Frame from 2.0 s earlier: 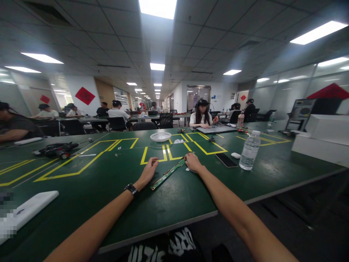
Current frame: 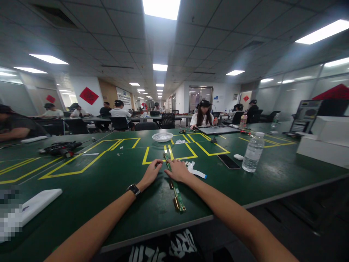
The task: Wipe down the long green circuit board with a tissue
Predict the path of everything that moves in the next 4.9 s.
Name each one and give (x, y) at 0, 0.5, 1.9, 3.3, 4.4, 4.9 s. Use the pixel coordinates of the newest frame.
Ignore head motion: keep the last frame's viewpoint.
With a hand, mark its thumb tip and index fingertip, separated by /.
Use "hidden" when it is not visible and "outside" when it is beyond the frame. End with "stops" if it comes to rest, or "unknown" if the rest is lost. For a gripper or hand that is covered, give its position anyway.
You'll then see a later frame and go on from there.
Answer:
long green circuit board: (173, 180) (167, 167) (159, 184) (159, 186) (160, 186) (161, 183)
white ribbon-like strip with blue tip: (196, 171) (196, 171) (187, 172) (180, 178) stops
right hand: (165, 171)/(168, 163) (170, 170)/(167, 164) (177, 165)/(178, 161) (166, 166)/(167, 167) (166, 169)/(169, 170) (165, 169)/(168, 169)

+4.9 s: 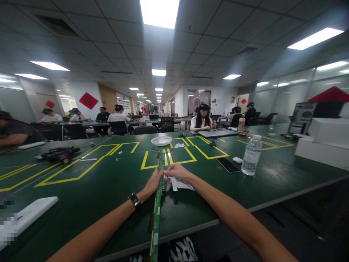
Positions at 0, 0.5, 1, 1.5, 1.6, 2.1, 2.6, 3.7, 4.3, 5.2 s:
long green circuit board: (160, 188) (165, 187) (175, 178) (176, 178) (176, 178) (176, 178) (175, 178) (175, 179) (175, 178) (160, 162)
white ribbon-like strip with blue tip: (180, 183) (184, 176) (191, 174) stops
left hand: (165, 170)/(165, 168) (159, 165)/(158, 163) (160, 168)/(161, 165) (161, 168)/(163, 166) (160, 167)/(162, 165) (159, 167)/(162, 166) (159, 167)/(162, 166) (161, 168)/(163, 166) (162, 169)/(164, 167) (165, 176)/(166, 177)
right hand: (164, 173)/(167, 174) (172, 166)/(174, 168) (189, 165)/(189, 165) (189, 165)/(188, 164) (189, 165)/(187, 163) (189, 165)/(188, 164) (189, 165)/(188, 164) (190, 165)/(188, 163) (189, 165)/(186, 165) (190, 164)/(187, 160)

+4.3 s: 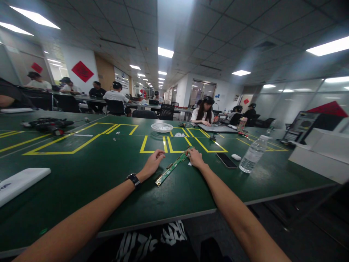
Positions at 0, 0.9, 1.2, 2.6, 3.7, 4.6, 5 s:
long green circuit board: (173, 166) (162, 148) (156, 175) (147, 175) (152, 170) (152, 174) (153, 177)
white ribbon-like strip with blue tip: (190, 163) (190, 163) (190, 163) (183, 170) (180, 169) stops
left hand: (164, 155)/(166, 154) (166, 163)/(166, 164) (164, 157)/(164, 159) (164, 167)/(166, 156) (165, 154)/(165, 153) (167, 154)/(167, 155) (167, 155)/(169, 156)
right hand: (189, 155)/(186, 155) (190, 155)/(188, 150) (191, 152)/(190, 151) (180, 154)/(177, 150) (170, 151)/(171, 153) (168, 154)/(168, 158) (168, 156)/(168, 161)

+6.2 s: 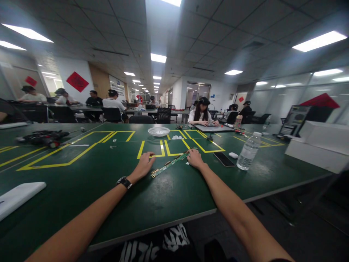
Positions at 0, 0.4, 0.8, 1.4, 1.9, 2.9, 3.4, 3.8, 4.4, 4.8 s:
long green circuit board: (171, 163) (171, 163) (171, 162) (168, 152) (170, 151) (151, 180) (151, 179) (158, 185) (151, 184) (152, 184)
white ribbon-like strip with blue tip: (188, 163) (188, 163) (188, 163) (188, 163) (188, 163) (190, 164) (182, 167) (179, 168) (177, 171) (176, 172)
left hand: (155, 157)/(155, 155) (158, 161)/(158, 161) (160, 162)/(160, 161) (161, 167)/(163, 165) (162, 164)/(163, 165) (162, 170)/(162, 165) (163, 169)/(165, 158) (165, 172)/(171, 160) (161, 156)/(161, 160) (163, 157)/(164, 159)
right hand: (188, 156)/(187, 153) (188, 157)/(186, 156) (187, 157)/(185, 154) (188, 156)/(187, 150) (189, 156)/(188, 151) (186, 161)/(187, 157) (174, 158)/(175, 153) (170, 158)/(170, 154) (165, 160)/(167, 163) (164, 160)/(165, 164)

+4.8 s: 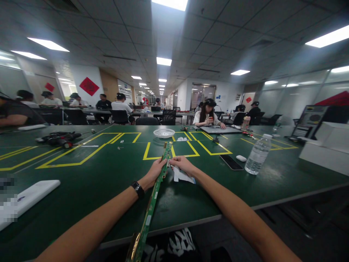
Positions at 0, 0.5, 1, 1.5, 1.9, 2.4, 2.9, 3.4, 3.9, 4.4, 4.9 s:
left hand: (168, 159)/(169, 161) (168, 160)/(169, 161) (168, 159)/(169, 161) (168, 160)/(169, 159) (168, 160)/(168, 160) (165, 159)/(163, 153) (167, 159)/(168, 162) (168, 162)/(168, 165) (168, 162)/(166, 166) (167, 162)/(167, 162) (165, 159)/(166, 158)

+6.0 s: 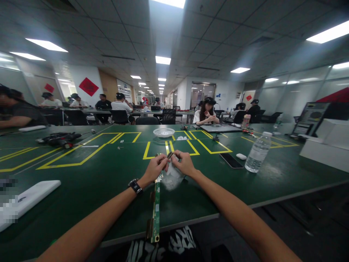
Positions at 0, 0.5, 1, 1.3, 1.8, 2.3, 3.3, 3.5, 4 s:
long green circuit board: (157, 190) (157, 190) (157, 190) (157, 190) (157, 190) (157, 190) (154, 190) (151, 186) (152, 185)
white ribbon-like strip with blue tip: (173, 175) (180, 175) stops
left hand: (168, 159)/(169, 164) (166, 160)/(169, 166) (167, 161)/(169, 164) (167, 162)/(168, 164) (166, 161)/(166, 164) (167, 160)/(167, 164) (163, 169)/(163, 159) (162, 166)/(162, 155) (164, 158)/(165, 156)
right hand: (172, 157)/(171, 159) (173, 158)/(174, 163) (172, 159)/(174, 163) (172, 160)/(173, 164) (171, 161)/(171, 164) (171, 162)/(172, 166) stops

